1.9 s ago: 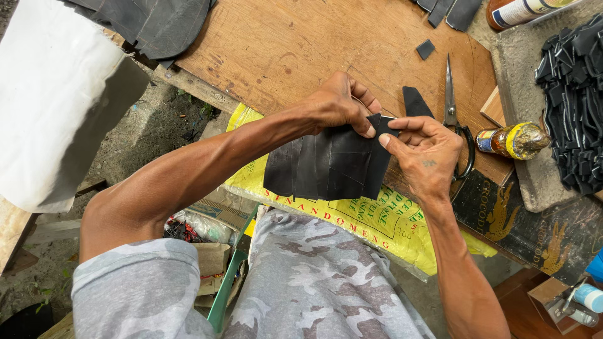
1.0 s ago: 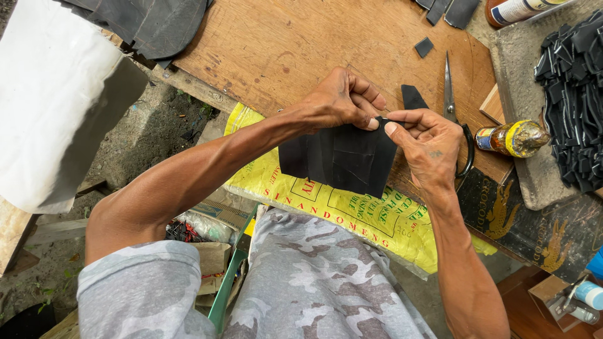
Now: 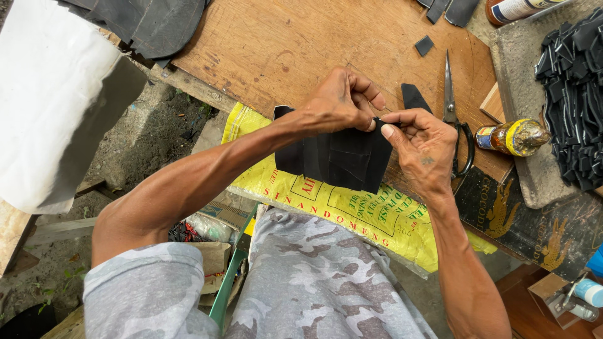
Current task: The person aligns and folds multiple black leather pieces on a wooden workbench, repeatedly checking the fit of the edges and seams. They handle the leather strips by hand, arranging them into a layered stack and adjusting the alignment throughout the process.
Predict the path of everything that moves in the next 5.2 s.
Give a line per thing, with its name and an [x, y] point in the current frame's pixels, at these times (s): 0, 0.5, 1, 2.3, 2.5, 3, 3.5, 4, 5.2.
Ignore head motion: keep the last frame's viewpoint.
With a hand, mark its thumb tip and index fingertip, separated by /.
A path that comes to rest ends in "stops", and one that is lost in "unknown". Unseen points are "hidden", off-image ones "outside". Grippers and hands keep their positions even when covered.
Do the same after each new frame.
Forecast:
black leather patchwork panel: [334, 154] [336, 153] [334, 154] [320, 76] [319, 71] [311, 66] [320, 80] [320, 80] [312, 100]
tapered black leather piece: [415, 98] [415, 98] [415, 98] [415, 98] [415, 98] [415, 98] [415, 98] [442, 119] [405, 116]
left hand: [371, 125]/[379, 107] [371, 127]/[383, 104] [367, 129]/[386, 104] [344, 100]/[348, 78] [334, 113]/[349, 93] [335, 118]/[356, 90] [330, 113]/[334, 88] [265, 129]/[257, 118] [338, 153]/[334, 130]
right hand: [385, 131]/[388, 119] [388, 127]/[401, 96] [382, 131]/[392, 105] [375, 80]/[390, 53] [376, 83]/[394, 57] [372, 84]/[388, 53] [408, 96]/[415, 66] [428, 142]/[444, 132] [388, 156]/[397, 124]

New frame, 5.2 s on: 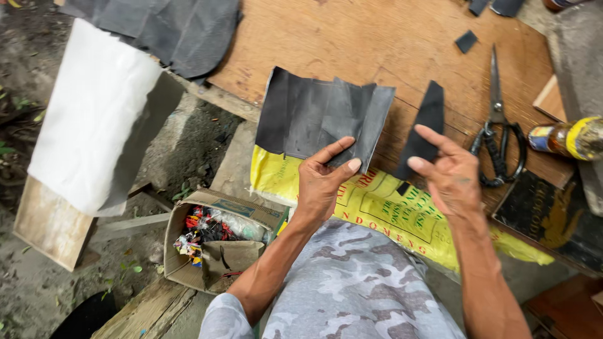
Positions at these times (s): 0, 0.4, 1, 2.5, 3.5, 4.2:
black leather patchwork panel: [323, 119] [339, 117] stops
left hand: [357, 164]/[355, 140] [376, 160]/[370, 133] [379, 162]/[372, 133] [378, 163]/[371, 135] [380, 160]/[371, 134] [381, 156]/[370, 134]
right hand: [412, 164]/[422, 131] [401, 161]/[412, 128] [399, 159]/[413, 125] [398, 160]/[408, 125] stops

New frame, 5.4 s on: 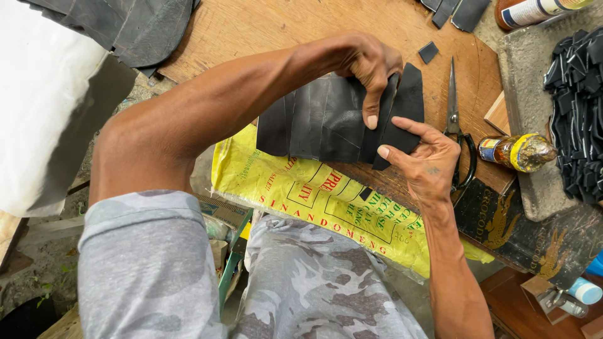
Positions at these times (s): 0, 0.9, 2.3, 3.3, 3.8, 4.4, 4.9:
black leather patchwork panel: [325, 121] [319, 141] [318, 148] stops
tapered black leather piece: [403, 115] [400, 124] [401, 128] [395, 139] [395, 140] [392, 144] [390, 144]
left hand: [368, 127]/[379, 115] [369, 135]/[387, 124] [368, 138]/[385, 125] [368, 143]/[386, 125] [362, 146]/[380, 132] [366, 150]/[383, 127] [370, 138]/[385, 126]
right hand: [381, 149]/[396, 121] [384, 155]/[395, 131] [384, 157]/[396, 135] [381, 155]/[395, 128] [384, 158]/[398, 130] [379, 158]/[392, 130] [385, 152]/[396, 129]

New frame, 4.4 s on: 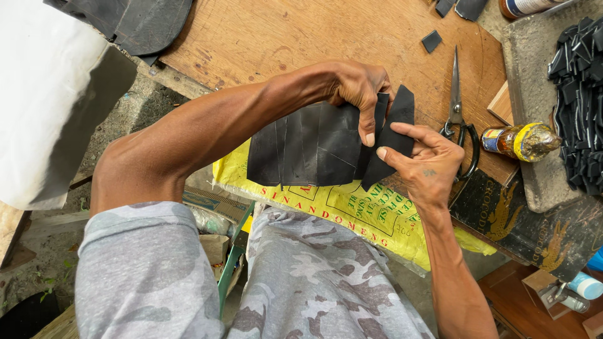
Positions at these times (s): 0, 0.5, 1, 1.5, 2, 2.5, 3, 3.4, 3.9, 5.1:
black leather patchwork panel: [316, 145] [316, 140] [316, 146] [314, 147] [316, 144] [312, 147] [313, 148] [317, 145] [317, 145] [326, 139]
tapered black leather piece: [393, 137] [391, 138] [392, 138] [390, 146] [380, 156] [378, 155] [378, 156] [380, 154] [375, 154] [385, 149]
left hand: [367, 144]/[384, 121] [371, 132]/[387, 120] [375, 134]/[390, 120] [373, 140]/[381, 123] [363, 141]/[381, 128] [366, 139]/[381, 121] [367, 140]/[383, 123] [367, 129]/[380, 113] [365, 129]/[378, 110] [377, 112]/[386, 97]
right hand: [380, 152]/[393, 124] [386, 146]/[398, 122] [386, 144]/[396, 121] [387, 151]/[395, 123] [384, 147]/[391, 117] [385, 147]/[394, 122] [382, 145]/[391, 121] [385, 138]/[392, 115] [380, 136]/[389, 114] [396, 119]/[412, 105]

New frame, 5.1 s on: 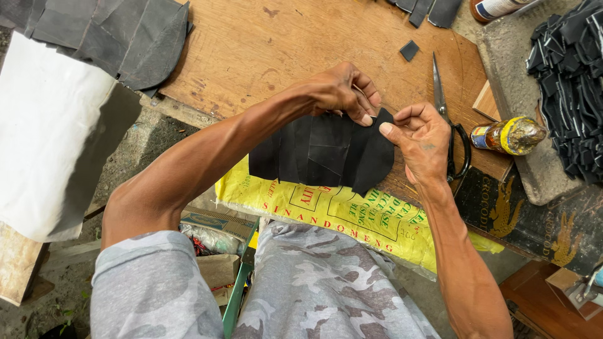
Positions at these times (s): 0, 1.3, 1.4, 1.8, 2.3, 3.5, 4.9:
black leather patchwork panel: [318, 151] [318, 145] [318, 147] [319, 146] [318, 148] [316, 151] [316, 109]
tapered black leather piece: [376, 155] [379, 145] [377, 148] [377, 146] [376, 148] [374, 154] [382, 113]
left hand: [364, 121]/[372, 105] [362, 108]/[369, 96] [364, 108]/[370, 94] [364, 110]/[369, 92] [364, 110]/[369, 93] [364, 115]/[367, 98] [350, 139]/[355, 113]
right hand: [383, 126]/[397, 111] [383, 112]/[387, 102] [384, 114]/[387, 102] [383, 114]/[388, 103] [381, 117]/[386, 102] [378, 123]/[381, 112] [382, 92]/[397, 61]

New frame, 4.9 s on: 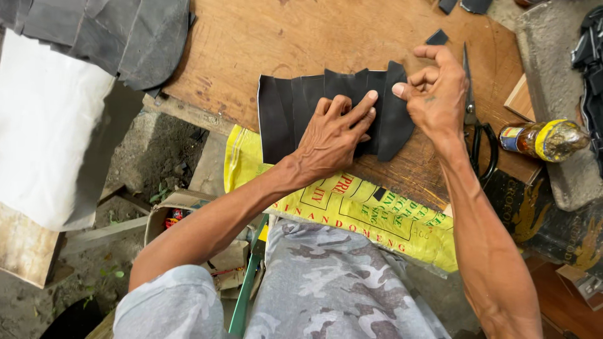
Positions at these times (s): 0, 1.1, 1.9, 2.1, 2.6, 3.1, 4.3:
black leather patchwork panel: [325, 108] [322, 115] [318, 112] [320, 115] [332, 96] stops
tapered black leather piece: [396, 113] [390, 111] [380, 110] [380, 110] [387, 103] [383, 105] [400, 95]
left hand: [361, 141]/[367, 114] [362, 152]/[366, 120] [224, 160]/[239, 157] [258, 153]/[265, 166] [270, 136]/[250, 125] [237, 124]/[226, 120] [225, 183]/[224, 170]
right hand: [396, 91]/[415, 58] [378, 149]/[409, 101] [399, 151]/[407, 133] [398, 144]/[403, 126] [380, 146]/[398, 100] [382, 146]/[395, 101] [336, 135]/[331, 100]

